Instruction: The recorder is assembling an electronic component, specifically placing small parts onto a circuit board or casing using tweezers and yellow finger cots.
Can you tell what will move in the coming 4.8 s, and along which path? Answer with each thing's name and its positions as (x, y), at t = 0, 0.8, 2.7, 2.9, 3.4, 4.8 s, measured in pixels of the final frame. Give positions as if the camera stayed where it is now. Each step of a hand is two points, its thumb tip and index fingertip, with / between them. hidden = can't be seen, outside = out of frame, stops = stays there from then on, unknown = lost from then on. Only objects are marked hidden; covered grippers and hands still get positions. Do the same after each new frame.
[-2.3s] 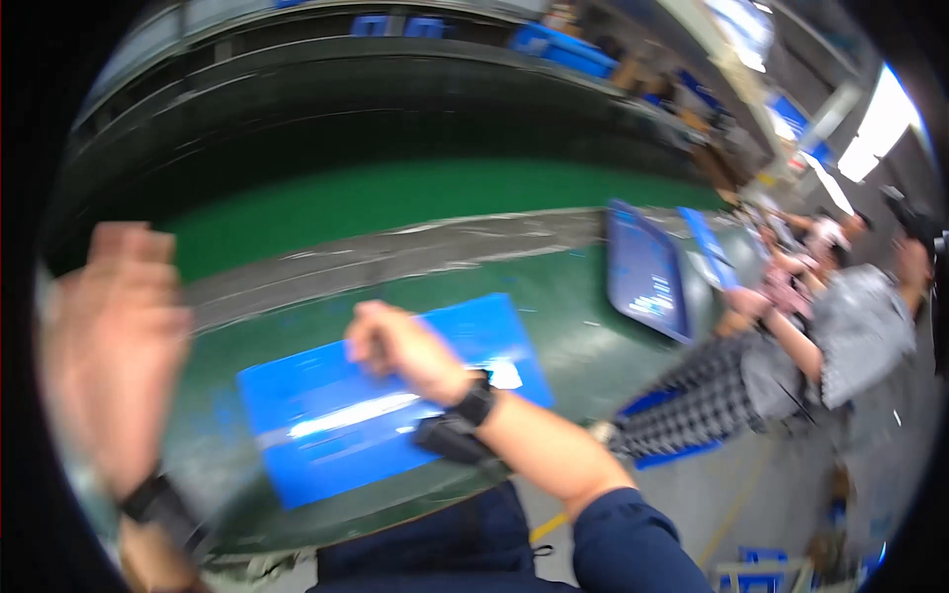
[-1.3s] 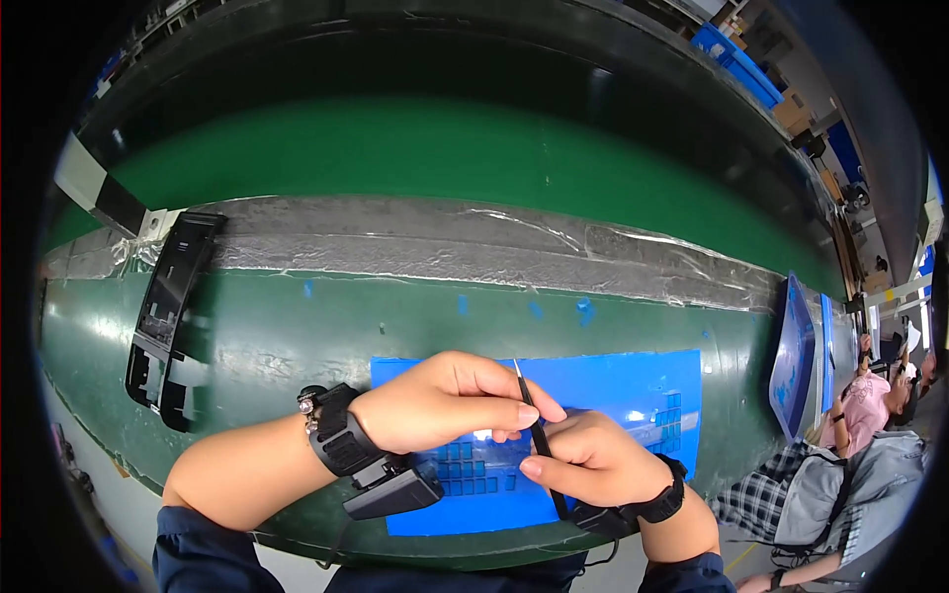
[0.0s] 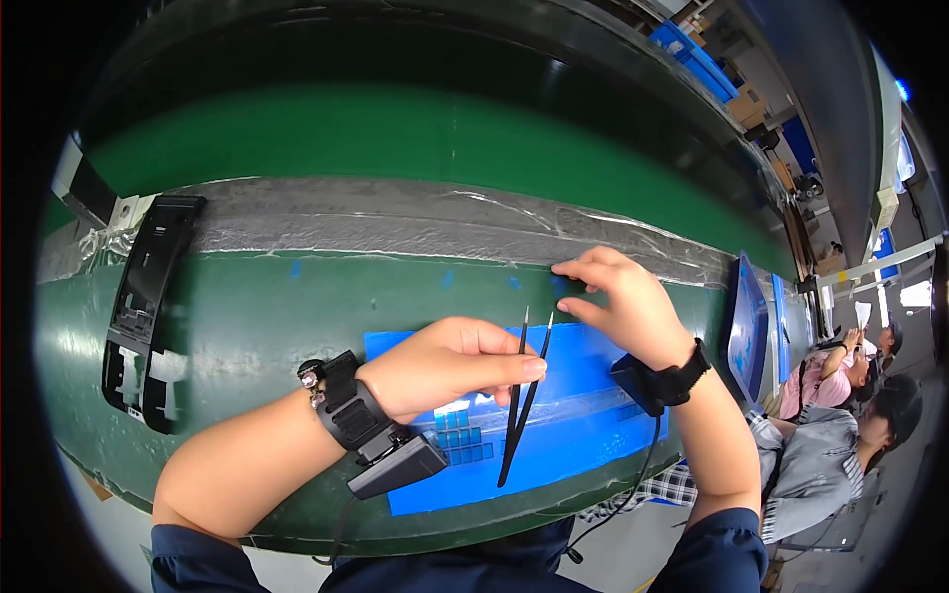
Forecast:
black tweezers: (520, 403) (498, 395) (517, 389) (499, 397) (539, 376) (499, 390)
left hand: (539, 362)/(541, 382) (513, 359)/(517, 372) (527, 352)/(527, 365) (522, 355)/(522, 364) (553, 329)/(545, 343) (497, 341)/(490, 345)
right hand: (571, 303)/(564, 272) (634, 282)/(636, 277) (585, 294)/(588, 271) (553, 290)/(558, 268) (578, 276)/(575, 268) (743, 390)/(746, 388)

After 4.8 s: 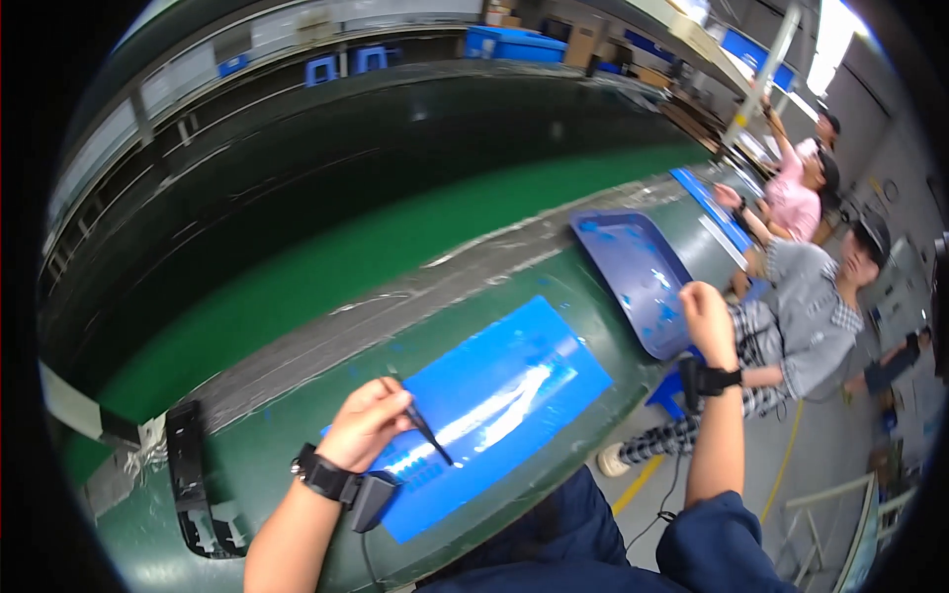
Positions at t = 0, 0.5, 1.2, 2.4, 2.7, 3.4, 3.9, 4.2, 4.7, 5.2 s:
black tweezers: (421, 424) (452, 438) (499, 436) stops
left hand: (402, 393)/(405, 399) (407, 400)/(430, 388) (346, 377)/(343, 359) (488, 535)/(503, 523) (492, 533)/(508, 521) (464, 537)/(459, 537) (511, 571)/(497, 552) outside/(507, 589) (258, 407)/(248, 397) (275, 414)/(265, 400)
right hand: (687, 296)/(689, 292) (646, 381)/(643, 375) (608, 391)/(606, 390) (500, 533)/(487, 515) (496, 520)/(476, 512) (791, 392)/(785, 392) (668, 347)/(683, 330) (627, 376)/(623, 379) stops

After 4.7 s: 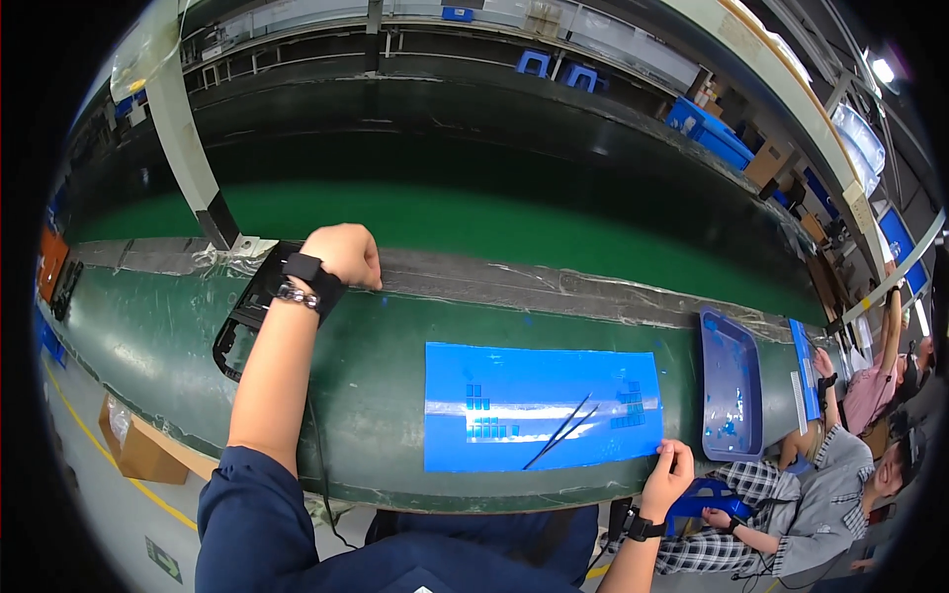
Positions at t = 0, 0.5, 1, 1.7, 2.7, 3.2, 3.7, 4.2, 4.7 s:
left hand: (372, 287)/(368, 275) (380, 303)/(379, 287) (379, 288)/(380, 288) (504, 491)/(519, 483) (518, 508)/(550, 491) (516, 512)/(529, 493) (526, 317)/(529, 307) (521, 314)/(519, 311) (557, 308)/(556, 302)
right hand: (670, 445)/(665, 446) (672, 443)/(668, 444) (671, 443)/(664, 444) (514, 499)/(516, 489) (810, 573)/(812, 572) (663, 493)/(674, 483) (652, 477)/(668, 473) (655, 468)/(669, 471) (619, 455)/(623, 453)

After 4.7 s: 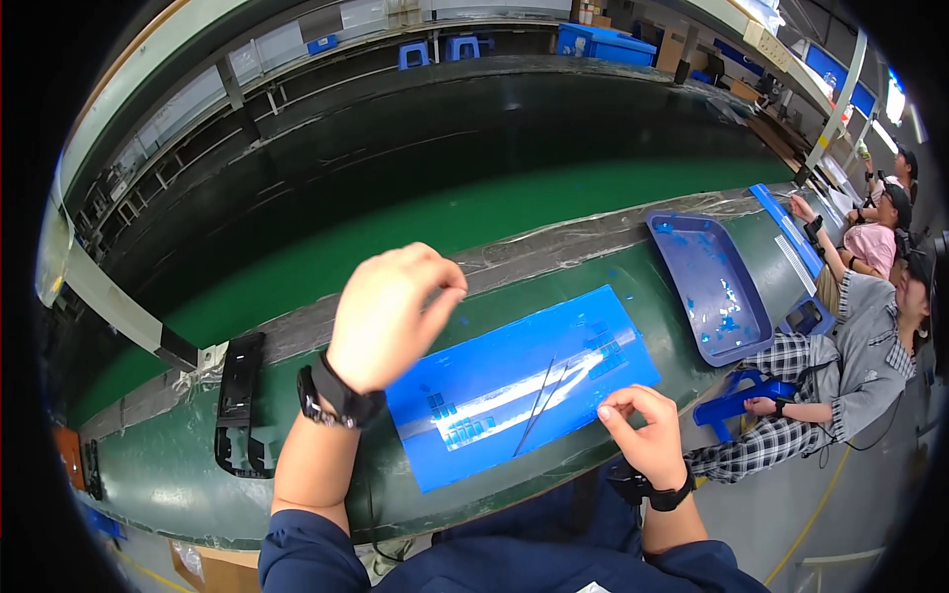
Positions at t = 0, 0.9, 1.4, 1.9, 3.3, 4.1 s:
left hand: (460, 300)/(457, 294) (455, 324)/(451, 320) (520, 440)/(526, 433) (548, 492)/(559, 476) (475, 409)/(446, 389) (448, 217)/(439, 213)
right hand: (603, 410)/(607, 406) (573, 446)/(574, 442) (566, 464)/(579, 414) (575, 490)/(589, 481) (726, 338)/(731, 329) (637, 412)/(634, 413)

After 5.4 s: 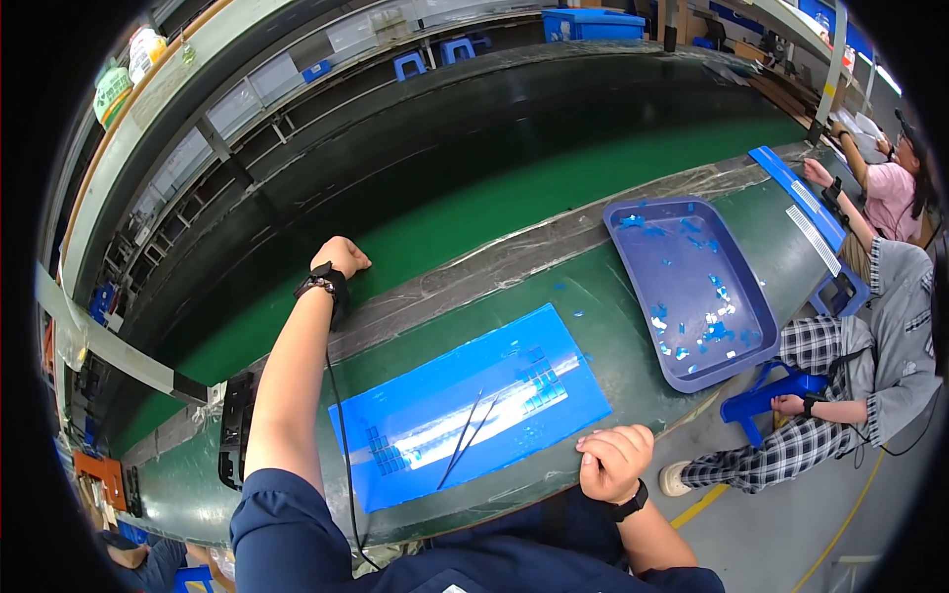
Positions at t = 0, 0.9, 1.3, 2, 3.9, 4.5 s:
black plastic device casing: (236, 430) (236, 430) (236, 430) (236, 430) (229, 421) (213, 438)
left hand: (366, 265)/(361, 262) (353, 273)/(345, 271) (344, 281)/(333, 276) (410, 226)/(410, 227) (222, 470)/(230, 412) (202, 471)/(265, 427)
right hand: (590, 448)/(586, 449) (597, 447)/(594, 445) (602, 438)/(598, 434) (596, 445)/(594, 443) (614, 435)/(612, 434) (614, 435)/(613, 432)

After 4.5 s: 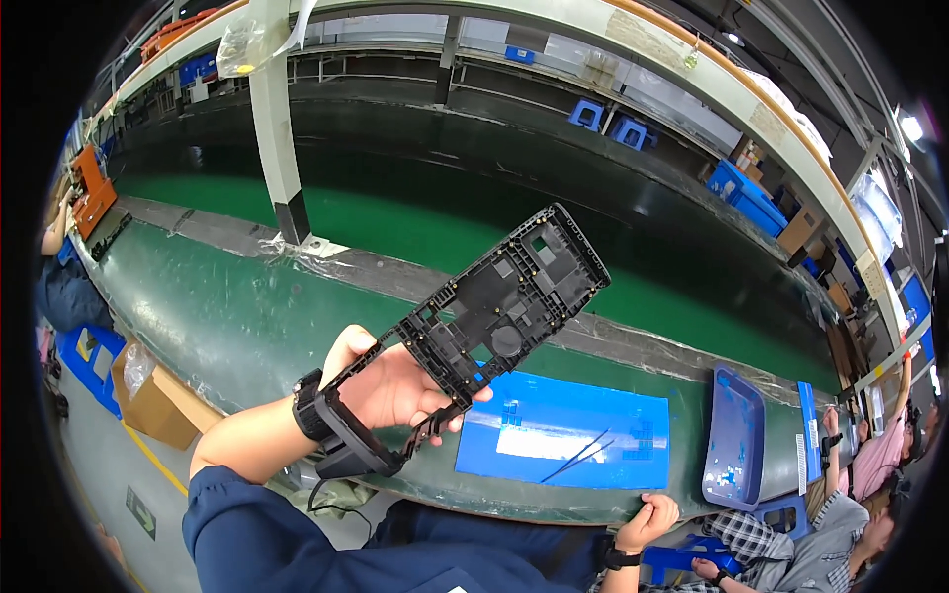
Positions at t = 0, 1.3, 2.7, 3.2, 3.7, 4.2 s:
black plastic device casing: (474, 329) (474, 368) (382, 203) stops
left hand: (369, 336)/(481, 348) (361, 446)/(487, 378) (467, 280)/(475, 283) (423, 389)/(425, 399) (424, 377)/(422, 390) (425, 375)/(429, 392)

